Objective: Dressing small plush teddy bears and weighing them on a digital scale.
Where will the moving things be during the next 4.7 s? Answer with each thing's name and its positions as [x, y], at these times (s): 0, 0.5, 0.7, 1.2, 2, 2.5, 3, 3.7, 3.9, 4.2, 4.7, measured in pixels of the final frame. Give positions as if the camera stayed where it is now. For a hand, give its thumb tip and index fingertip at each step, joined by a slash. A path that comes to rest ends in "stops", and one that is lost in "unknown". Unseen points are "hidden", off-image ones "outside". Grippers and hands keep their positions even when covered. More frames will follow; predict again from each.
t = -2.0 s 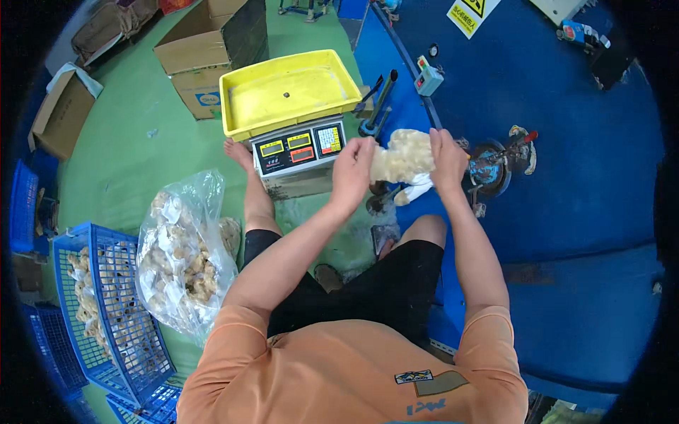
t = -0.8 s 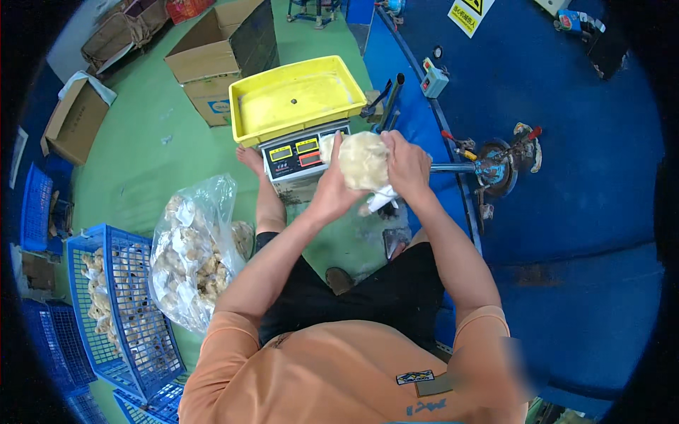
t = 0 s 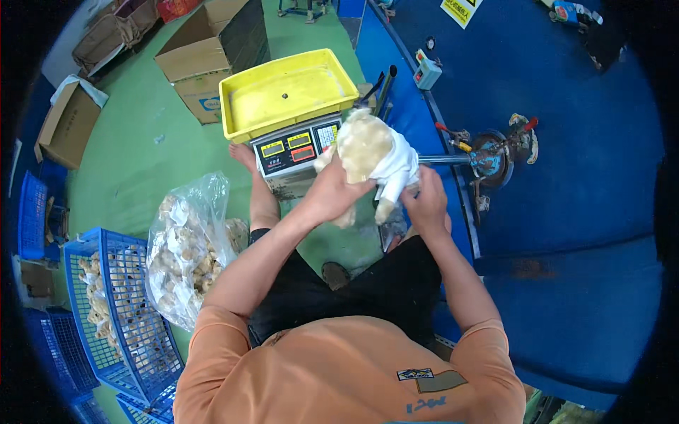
cream teddy bear in white shirt: [379, 159] [378, 178] [393, 177] [349, 170] [366, 172] [366, 172] [361, 166] [358, 174] [356, 185] [356, 183] [293, 122]
left hand: [360, 182]/[349, 140] [369, 188]/[361, 168] [372, 169]/[373, 165] [344, 160]/[350, 160] [347, 146]/[359, 142] [339, 138]/[355, 137] [363, 157]/[368, 146] [355, 170]/[354, 155] [370, 181]/[360, 161] [372, 185]/[361, 160] [315, 142]/[314, 102]
right hand: [409, 181]/[414, 172] [405, 167]/[414, 162] [425, 168]/[436, 165] [375, 165]/[386, 157] [369, 173]/[382, 143] [371, 168]/[378, 145] [387, 165]/[390, 148] [370, 172]/[374, 153] [367, 180]/[369, 156] [363, 184]/[370, 149] [397, 132]/[402, 129]

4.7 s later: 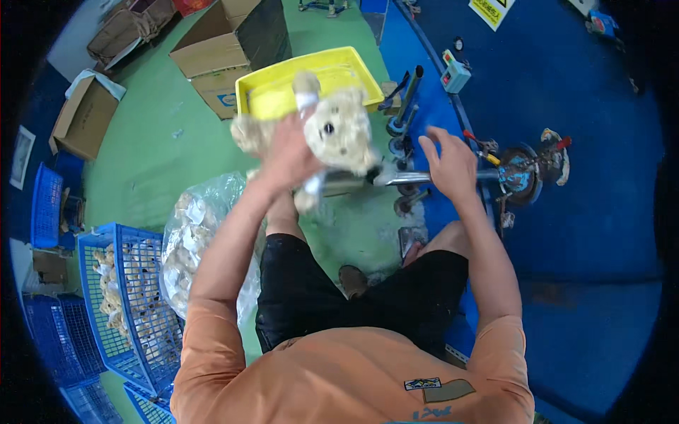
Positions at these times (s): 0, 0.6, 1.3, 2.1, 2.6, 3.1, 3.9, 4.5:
cream teddy bear in white shirt: [310, 135] [302, 87] [302, 87] [321, 183] [385, 189] [361, 184] [312, 228] [270, 262]
left hand: [334, 150]/[334, 107] [339, 185]/[339, 163] [333, 57]/[334, 35] [329, 178]/[304, 146] [392, 196]/[380, 160] [385, 192]/[382, 152] [338, 219]/[319, 181] [309, 249]/[286, 214]
right hand: [422, 142]/[427, 138] [421, 138]/[429, 147] [422, 139]/[431, 149] [420, 138]/[431, 150] [417, 136]/[428, 148] [419, 137]/[429, 146] [342, 223]/[344, 189] [300, 268]/[292, 248]

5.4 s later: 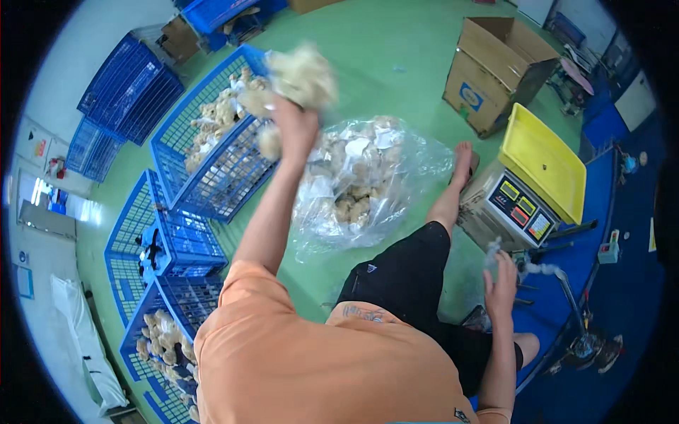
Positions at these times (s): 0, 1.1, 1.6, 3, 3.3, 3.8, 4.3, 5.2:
cream teddy bear in white shirt: hidden [362, 193] [469, 185] [512, 266] [522, 262] [556, 291] [533, 281] [536, 259]
left hand: [311, 106]/[294, 87] [358, 187]/[355, 191] [450, 185]/[449, 170] [537, 249]/[534, 248] [549, 249]/[544, 247] [551, 265]/[555, 259] [503, 283]/[512, 275] [542, 251]/[547, 245]
right hand: [490, 271]/[495, 256] [558, 252]/[561, 256] [515, 253]/[511, 243] [522, 268]/[524, 268] [533, 269]/[530, 267] [562, 315]/[561, 312] [542, 255]/[550, 253] [546, 259]/[554, 265]

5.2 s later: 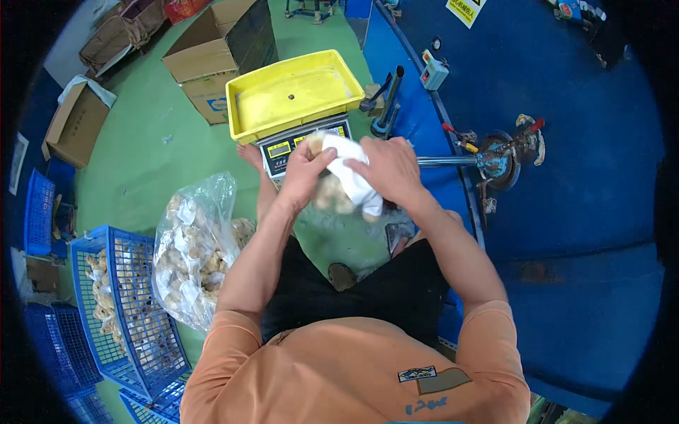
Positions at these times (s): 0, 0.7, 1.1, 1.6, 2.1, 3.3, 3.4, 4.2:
cream teddy bear in white shirt: [348, 173] [414, 172] [405, 172] [378, 161] [400, 161] [382, 167] [382, 167] [365, 163]
left hand: [343, 164]/[347, 151] [355, 159]/[365, 154] [362, 149]/[364, 150] [317, 137]/[329, 136] [360, 146]/[363, 146] [377, 193]/[342, 131] [374, 191]/[339, 128] [345, 176]/[323, 143]
right hand: [357, 163]/[374, 155] [423, 165]/[422, 154] [406, 167]/[407, 157] [380, 148]/[389, 148] [417, 139]/[426, 148] [415, 186]/[421, 172] [415, 186]/[421, 171] [408, 168]/[414, 156]

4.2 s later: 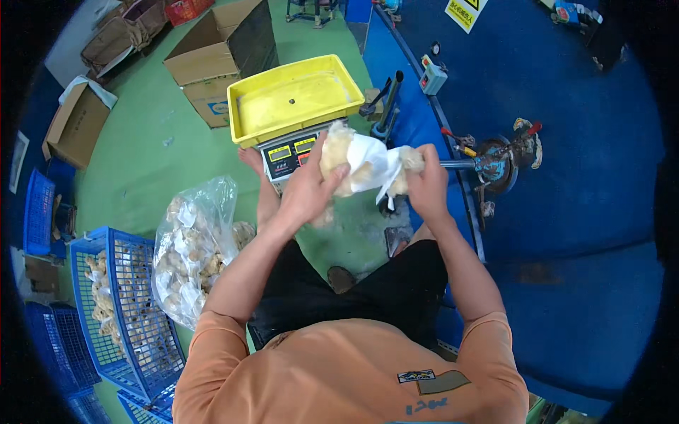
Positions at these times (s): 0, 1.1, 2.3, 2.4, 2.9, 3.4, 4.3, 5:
cream teddy bear in white shirt: [364, 166] [365, 174] [367, 170] [369, 173] [385, 167] [383, 167] [363, 174] [268, 101]
left hand: [344, 179]/[323, 147] [351, 160]/[342, 145] [346, 153]/[358, 152] [345, 168]/[361, 163] [356, 161]/[363, 150] [362, 163]/[365, 150] [373, 176]/[367, 155] [286, 115]/[280, 78]
right hand: [406, 172]/[412, 160] [388, 162]/[397, 152] [379, 170]/[380, 139] [380, 173]/[380, 142] [384, 172]/[388, 148] [392, 170]/[395, 150] [366, 182]/[375, 153] [401, 137]/[406, 136]

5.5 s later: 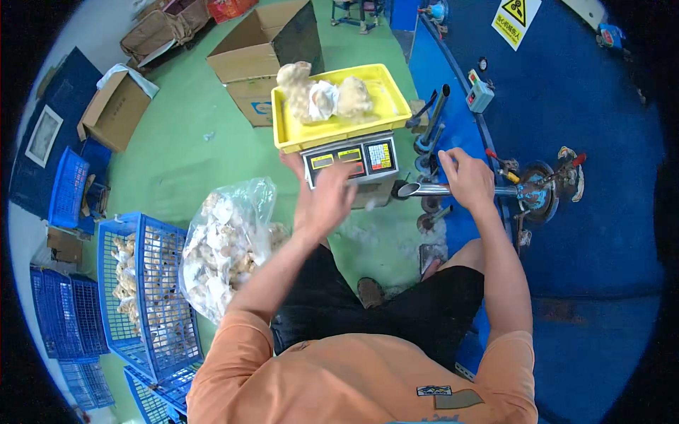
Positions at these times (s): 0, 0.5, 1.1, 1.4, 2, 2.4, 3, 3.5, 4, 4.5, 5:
cream teddy bear in white shirt: [323, 99] [323, 99] [316, 103] [336, 156] [407, 191] [399, 196] [335, 247] [311, 246] [113, 258] hidden hidden
left hand: [350, 187]/[353, 166] [327, 104]/[322, 83] [335, 112]/[328, 100] [349, 159]/[335, 130] [426, 200]/[423, 173] [420, 199]/[413, 169] [358, 249]/[349, 213] [325, 249]/[304, 218] [125, 278]/[124, 269] [264, 284]/[262, 285] [229, 256]/[226, 254]
right hand: [443, 156]/[451, 163] [442, 155]/[450, 165] [447, 157]/[455, 166] [445, 154]/[454, 164] [442, 153]/[452, 163] [453, 150]/[452, 157] [357, 276]/[347, 261] [336, 234]/[348, 222] [392, 252]/[391, 235] [398, 283]/[400, 279] [385, 275]/[388, 272]

